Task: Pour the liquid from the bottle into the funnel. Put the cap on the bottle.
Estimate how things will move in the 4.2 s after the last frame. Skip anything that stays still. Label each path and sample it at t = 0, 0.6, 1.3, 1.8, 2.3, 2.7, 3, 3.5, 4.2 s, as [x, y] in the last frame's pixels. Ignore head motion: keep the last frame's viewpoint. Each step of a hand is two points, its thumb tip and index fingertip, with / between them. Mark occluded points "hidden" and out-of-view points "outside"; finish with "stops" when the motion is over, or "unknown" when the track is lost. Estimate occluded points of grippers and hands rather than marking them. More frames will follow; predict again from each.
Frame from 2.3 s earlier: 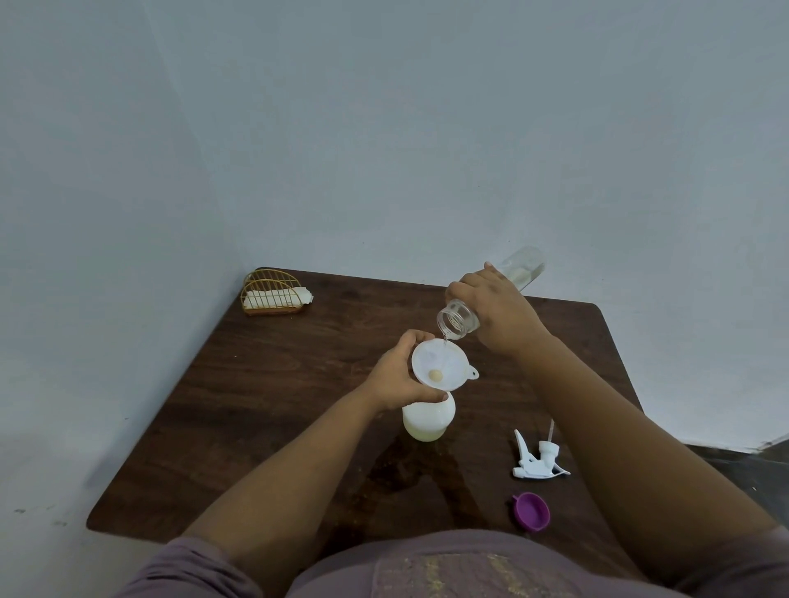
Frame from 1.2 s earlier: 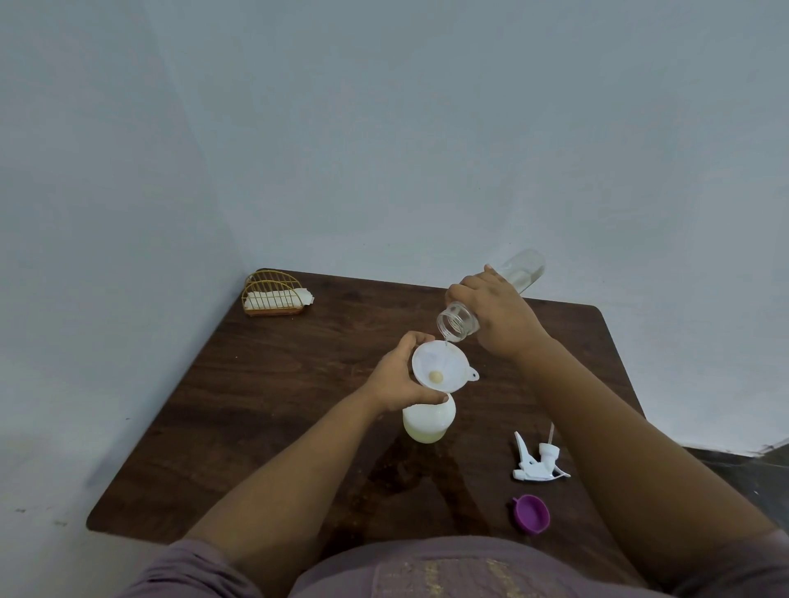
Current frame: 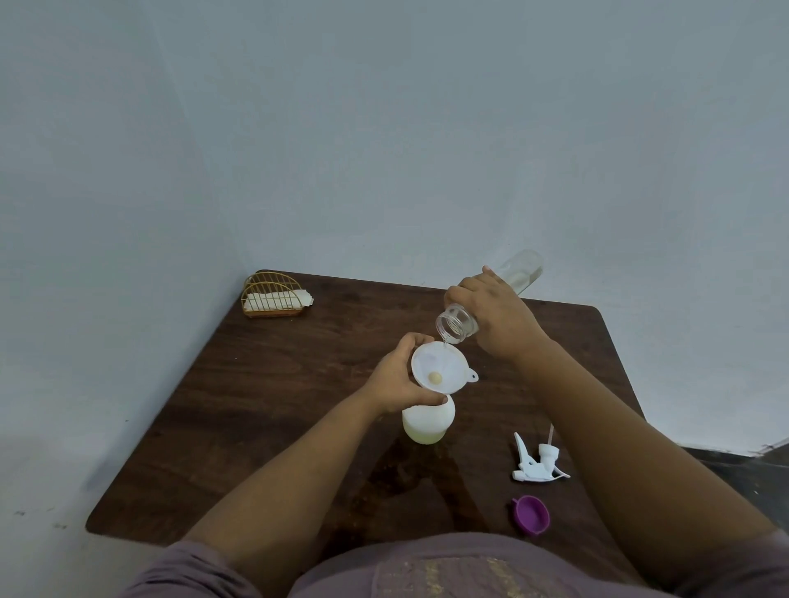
clear glass bottle: [489, 297] [489, 296] [489, 295] [488, 296] [487, 296] [485, 305] [485, 320] [519, 369] [389, 481]
left hand: [447, 395]/[431, 342] [447, 397]/[431, 341] [446, 396]/[431, 342] [446, 396]/[430, 342] [445, 396]/[430, 343] [446, 400]/[428, 340] [444, 400]/[425, 337] [442, 397]/[410, 338] [396, 498]/[400, 447]
right hand: [474, 323]/[453, 306] [471, 325]/[452, 306] [472, 322]/[452, 305] [471, 324]/[451, 306] [470, 322]/[450, 305] [468, 325]/[450, 310] [475, 336]/[465, 306] [504, 371]/[510, 335] [360, 486]/[397, 438]

